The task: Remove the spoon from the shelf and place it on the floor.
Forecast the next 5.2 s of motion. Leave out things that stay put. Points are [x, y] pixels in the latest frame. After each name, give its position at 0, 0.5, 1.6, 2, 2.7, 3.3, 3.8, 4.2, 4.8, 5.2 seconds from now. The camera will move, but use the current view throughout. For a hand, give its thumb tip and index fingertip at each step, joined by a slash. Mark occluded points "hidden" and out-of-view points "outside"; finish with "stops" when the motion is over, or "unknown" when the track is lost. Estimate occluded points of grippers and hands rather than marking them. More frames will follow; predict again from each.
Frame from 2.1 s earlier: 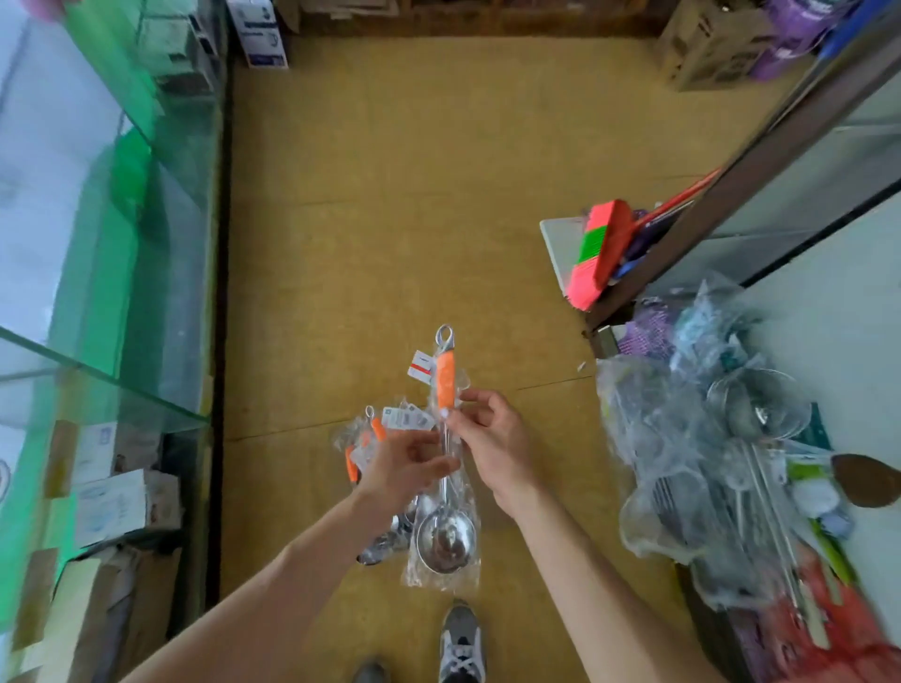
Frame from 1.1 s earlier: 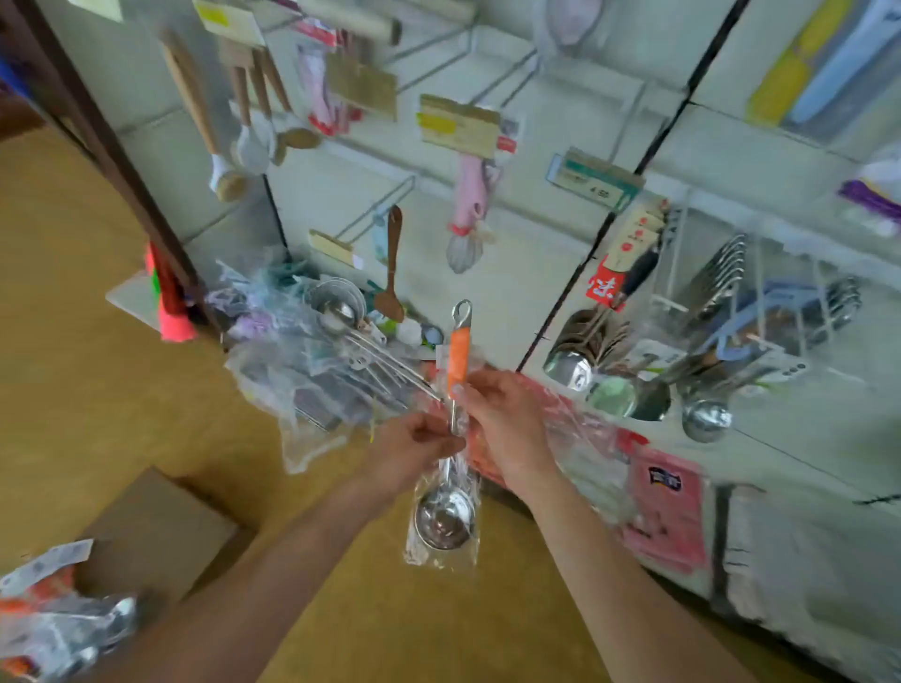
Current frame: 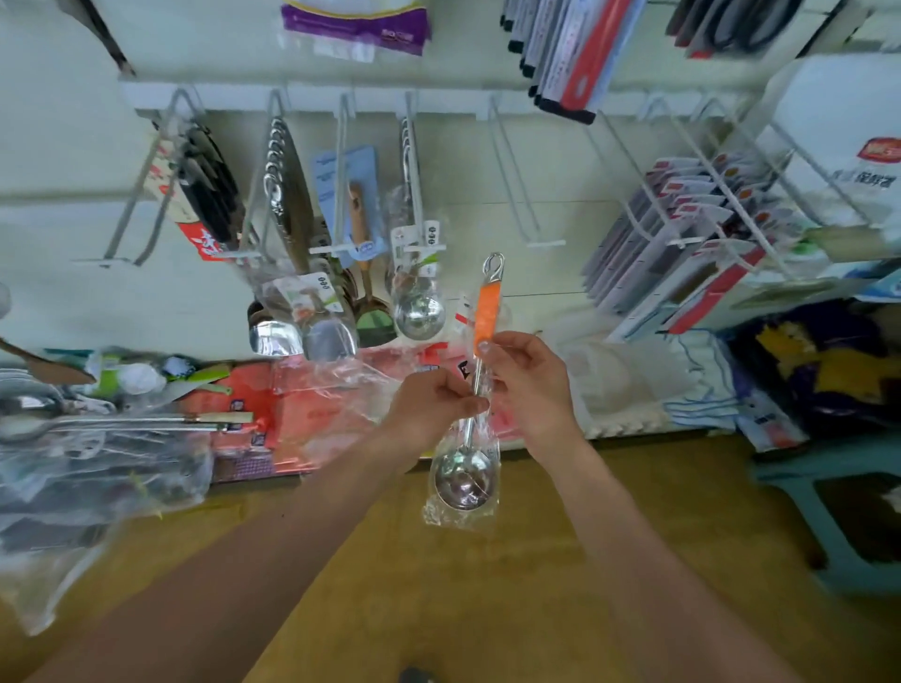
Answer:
orange-handled steel ladle: [477, 387] [500, 367] [480, 243] [474, 241] [482, 234] stops
left hand: [488, 404]/[472, 399] [513, 385]/[500, 381] [492, 266]/[482, 261] [475, 281]/[456, 260] [240, 362]/[218, 331] outside outside unknown
right hand: [481, 346]/[489, 342] [510, 329]/[517, 324] [490, 226]/[487, 216] [477, 236]/[482, 230] [277, 349]/[285, 330] outside outside unknown

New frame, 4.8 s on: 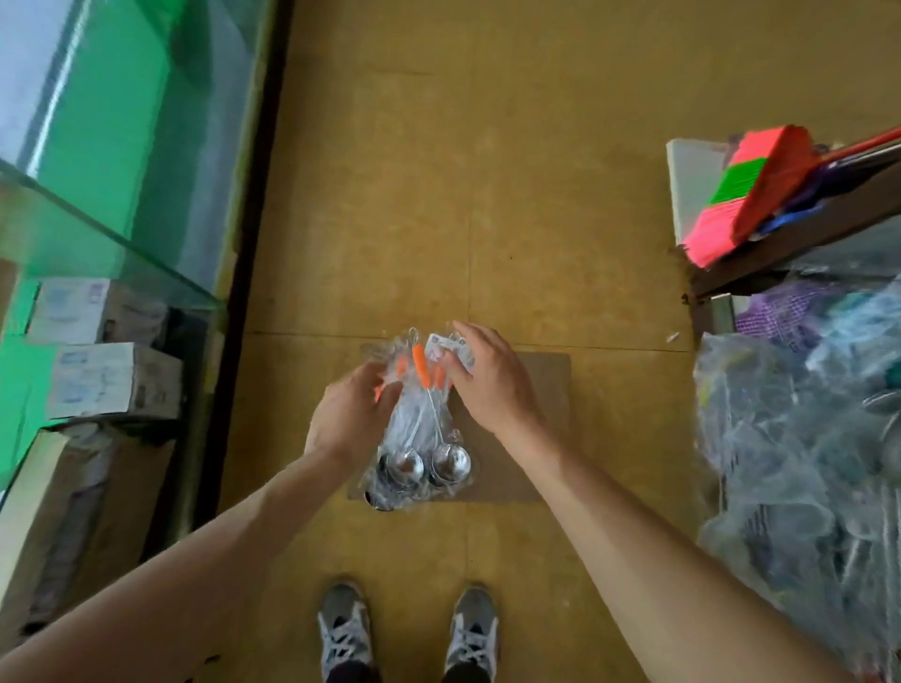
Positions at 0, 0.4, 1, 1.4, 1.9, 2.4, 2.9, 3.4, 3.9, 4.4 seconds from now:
orange-handled steel ladle: [435, 411] [431, 410] [438, 409] [438, 400] [537, 371] outside hidden hidden hidden hidden
left hand: [398, 381]/[386, 368] [419, 430]/[413, 422] [441, 428]/[429, 429] [442, 418]/[437, 425] [537, 393]/[529, 401] outside unknown
right hand: [443, 349]/[457, 322] [417, 388]/[425, 372] [422, 389]/[431, 381] [425, 373]/[434, 369] [545, 311]/[550, 303] outside unknown

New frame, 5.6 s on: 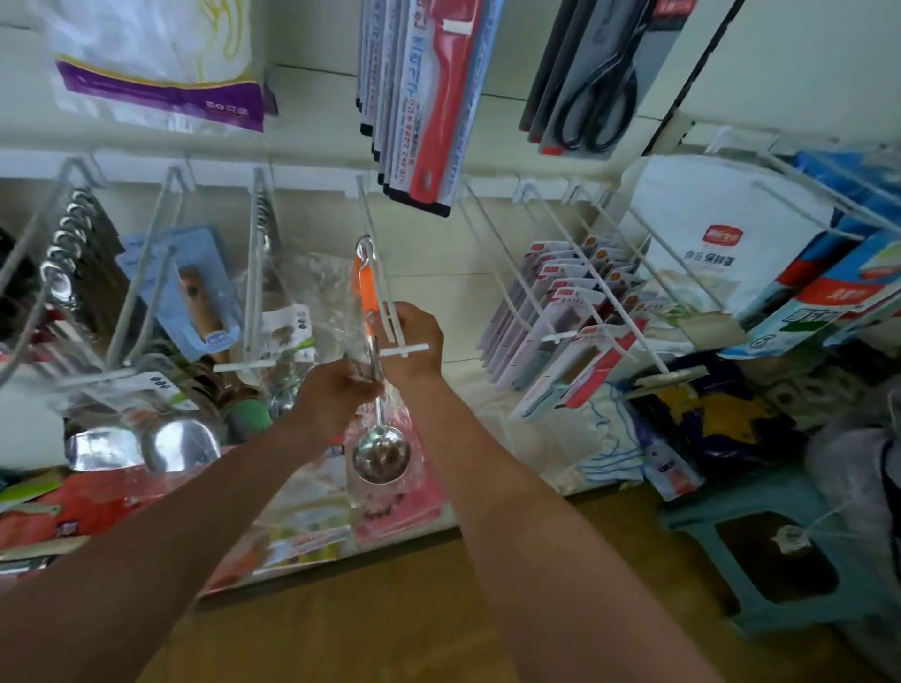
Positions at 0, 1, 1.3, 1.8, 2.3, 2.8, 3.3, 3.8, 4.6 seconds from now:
orange-handled steel ladle: [374, 359] [363, 320] stops
left hand: [379, 393]/[375, 386] [351, 365]/[317, 333] [288, 394]/[261, 354] outside unknown
right hand: [374, 318]/[371, 321] [346, 328]/[352, 325] [276, 380]/[292, 364] outside unknown

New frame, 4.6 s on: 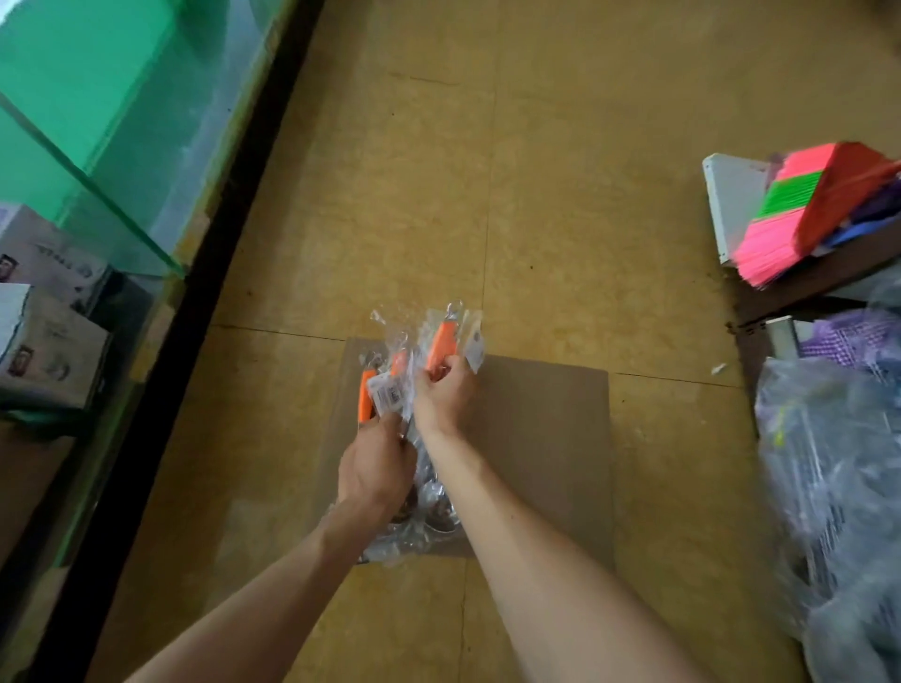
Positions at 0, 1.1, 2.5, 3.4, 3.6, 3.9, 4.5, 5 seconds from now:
orange-handled steel ladle: [431, 415] outside hidden hidden hidden hidden hidden hidden

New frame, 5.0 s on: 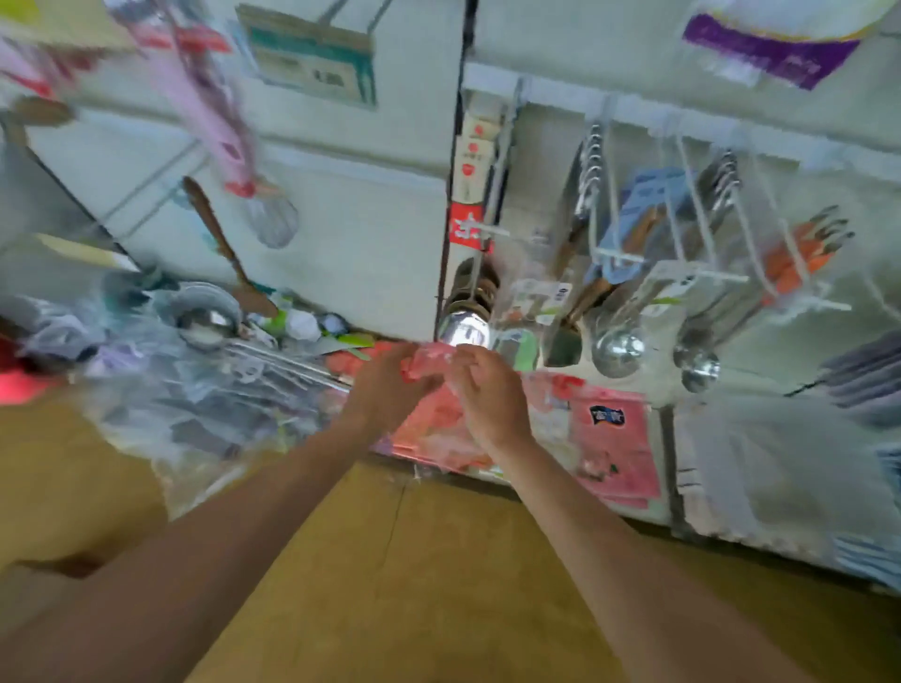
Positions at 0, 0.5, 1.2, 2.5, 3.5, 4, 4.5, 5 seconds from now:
orange-handled steel ladle: hidden hidden outside outside outside outside [222, 433] [716, 481]
left hand: [444, 374]/[426, 349] outside outside outside outside outside [274, 450]/[262, 458] [694, 487]/[669, 504]
right hand: [452, 355]/[451, 354] outside outside outside outside outside [227, 378]/[241, 361] [716, 435]/[724, 428]

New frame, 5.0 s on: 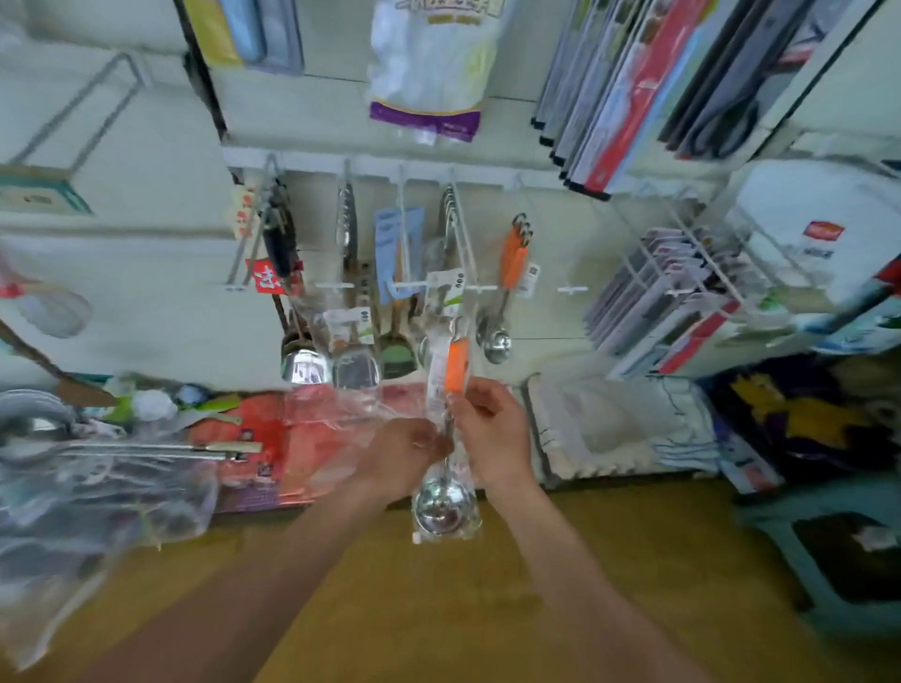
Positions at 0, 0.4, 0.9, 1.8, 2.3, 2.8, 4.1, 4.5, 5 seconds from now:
orange-handled steel ladle: [449, 430] [529, 387] [527, 373] [530, 343] [515, 315] [513, 295] hidden hidden hidden
left hand: [453, 439]/[440, 458] [522, 408]/[511, 419] [521, 392]/[507, 404] [526, 363]/[515, 375] [510, 340]/[505, 341] [460, 349]/[443, 331] outside unknown
right hand: [449, 397]/[455, 390] [533, 354]/[538, 350] [533, 343]/[535, 339] [535, 310]/[533, 312] [521, 287]/[516, 292] [478, 328]/[480, 327] outside outside outside

